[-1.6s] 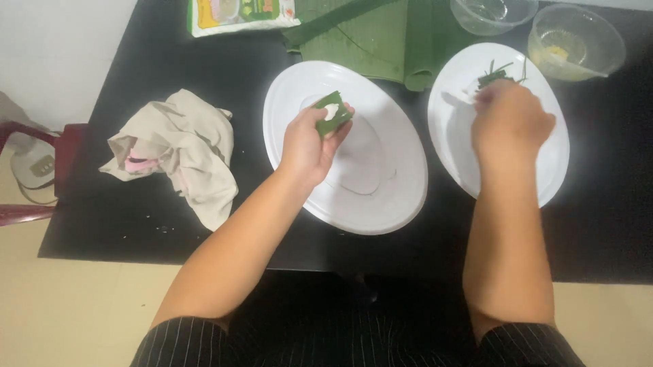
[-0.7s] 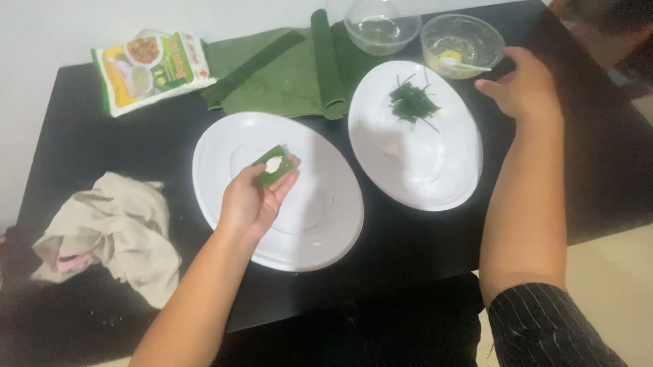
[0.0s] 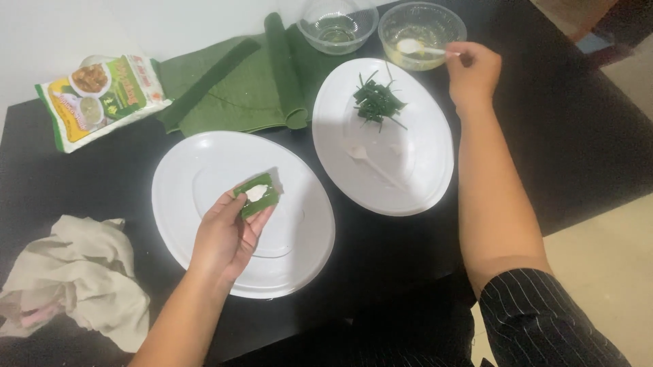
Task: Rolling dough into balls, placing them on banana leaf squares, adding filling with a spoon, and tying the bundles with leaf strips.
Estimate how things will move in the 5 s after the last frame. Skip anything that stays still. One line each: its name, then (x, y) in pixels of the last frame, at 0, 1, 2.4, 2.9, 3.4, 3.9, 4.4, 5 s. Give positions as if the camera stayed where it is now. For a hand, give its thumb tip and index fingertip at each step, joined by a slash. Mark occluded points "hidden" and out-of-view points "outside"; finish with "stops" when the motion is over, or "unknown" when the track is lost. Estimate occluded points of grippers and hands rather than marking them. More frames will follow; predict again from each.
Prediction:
banana leaf square with dough: (256, 194) (233, 180) (220, 177) (220, 177) (219, 179) (220, 179) (221, 179) (227, 180)
white plastic spoon: (426, 49) (224, 187) (227, 188) (232, 181) (237, 177) (233, 181) (238, 179) (372, 98)
left hand: (243, 196)/(253, 184) (210, 185)/(226, 167) (195, 185)/(209, 164) (193, 183)/(211, 165) (192, 186)/(208, 169) (205, 189)/(210, 165) (201, 193)/(213, 166) (211, 192)/(220, 167)
right hand: (452, 55)/(446, 47) (291, 154)/(289, 161) (307, 163)/(318, 182) (302, 155)/(313, 175) (307, 157)/(311, 175) (306, 161)/(309, 183) (303, 161)/(306, 181) (405, 106)/(407, 104)

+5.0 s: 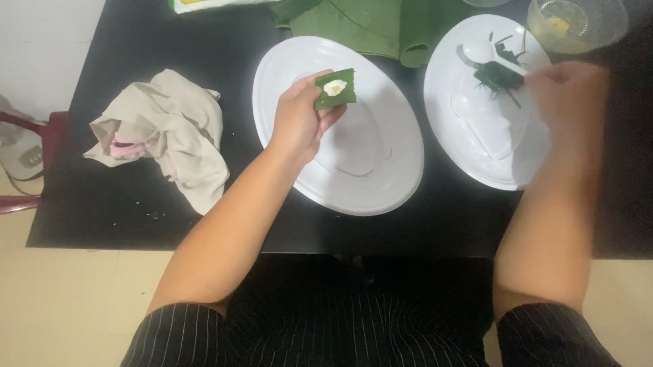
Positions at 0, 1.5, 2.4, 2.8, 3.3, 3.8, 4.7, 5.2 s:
banana leaf square with dough: (335, 89) (366, 121) (370, 125) (367, 127) (364, 128) (366, 123) (369, 119) (355, 100)
white plastic spoon: (498, 60) (480, 98) stops
left hand: (318, 94)/(331, 74) (353, 118)/(365, 103) (364, 127)/(369, 110) (366, 126)/(371, 114) (363, 127)/(369, 117) (365, 122)/(370, 109) (363, 117)/(368, 110) (355, 106)/(355, 102)
right hand: (527, 82)/(529, 80) (389, 117)/(381, 109) (380, 125)/(377, 112) (378, 122)/(377, 113) (376, 125)/(374, 117) (379, 122)/(375, 119) (382, 121)/(378, 113) (371, 90)/(370, 84)

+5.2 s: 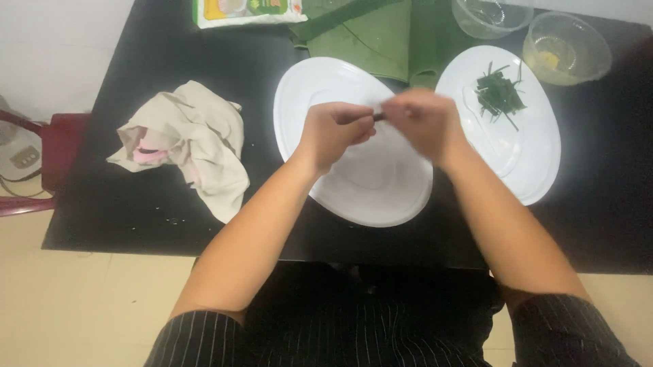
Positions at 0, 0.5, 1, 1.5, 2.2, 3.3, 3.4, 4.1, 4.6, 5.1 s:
banana leaf square with dough: (371, 117) (337, 86) (362, 83) (356, 94) (368, 125) (338, 122) (337, 122) (354, 109) (367, 100) (382, 126)
thin leaf strip: hidden hidden hidden (366, 106) (383, 108) (359, 121) (357, 122) (373, 109) (371, 120) (381, 136)
left hand: (372, 123)/(372, 119) (335, 91)/(337, 80) (352, 91)/(359, 68) (352, 99)/(350, 90) (360, 122)/(375, 119) (332, 128)/(330, 139) (334, 127)/(330, 140) (359, 109)/(366, 102) (365, 106)/(363, 102) (376, 126)/(387, 121)
right hand: (386, 108)/(385, 103) (370, 50)/(370, 62) (379, 86)/(356, 73) (376, 113)/(380, 120) (403, 92)/(391, 84) (370, 109)/(382, 122) (372, 106)/(366, 116) (385, 104)/(384, 98) (385, 125)/(373, 121) (395, 147)/(378, 153)

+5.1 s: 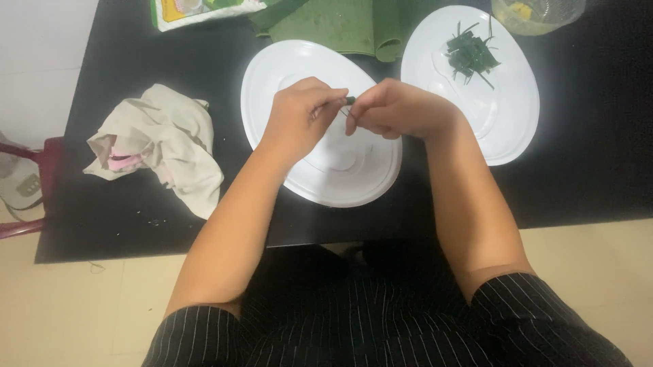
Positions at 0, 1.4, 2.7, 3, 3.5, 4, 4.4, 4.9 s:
banana leaf square with dough: (345, 101) (306, 69) (305, 76) (296, 70) (287, 70) (316, 74) (327, 76) (321, 102)
thin leaf strip: (345, 111) (324, 73) (313, 82) (304, 82) (305, 84) (328, 71) (340, 76) (316, 103)
left hand: (338, 102)/(349, 95) (294, 61)/(304, 72) (284, 73)/(296, 76) (276, 70)/(287, 72) (265, 69)/(276, 70) (284, 71)/(300, 77) (292, 71)/(306, 78) (299, 74)/(309, 81)
right hand: (361, 121)/(345, 129) (346, 82)/(325, 70) (322, 95)/(316, 78) (320, 99)/(311, 98) (329, 94)/(324, 109) (363, 74)/(366, 80) (378, 68)/(392, 78) (320, 120)/(325, 119)

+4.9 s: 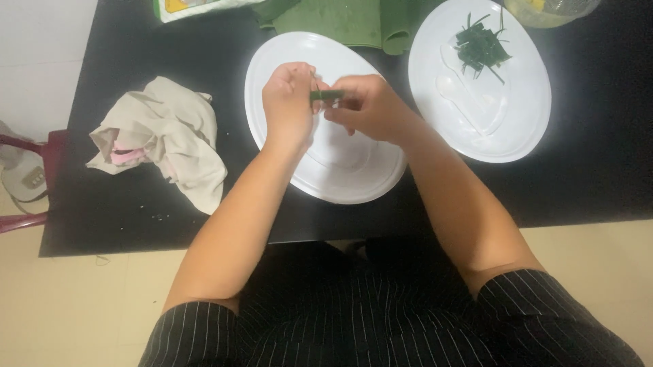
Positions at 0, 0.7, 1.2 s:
banana leaf square with dough: (326, 95) (346, 123) (315, 90)
thin leaf strip: (321, 96) (353, 103) (311, 92)
left hand: (305, 66)/(314, 73) (339, 87)/(339, 101) (289, 61)/(295, 77)
right hand: (326, 114)/(331, 112) (374, 48)/(369, 53) (327, 92)/(340, 93)

